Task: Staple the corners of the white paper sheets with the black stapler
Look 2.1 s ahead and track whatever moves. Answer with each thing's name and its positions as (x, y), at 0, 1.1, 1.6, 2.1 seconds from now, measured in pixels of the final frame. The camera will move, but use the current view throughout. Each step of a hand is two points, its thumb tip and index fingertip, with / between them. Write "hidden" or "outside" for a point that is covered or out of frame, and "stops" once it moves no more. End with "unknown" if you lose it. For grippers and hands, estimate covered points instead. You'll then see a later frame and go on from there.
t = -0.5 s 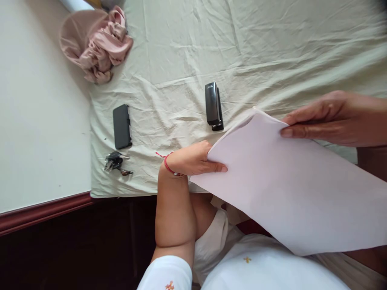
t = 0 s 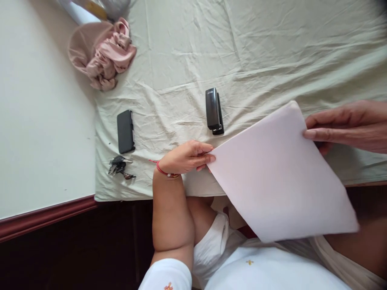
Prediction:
white paper sheets: (284, 177) hidden hidden (281, 159)
left hand: (219, 159)/(203, 166) (203, 113)/(203, 108) (221, 123)/(218, 117) (216, 123)/(214, 114)

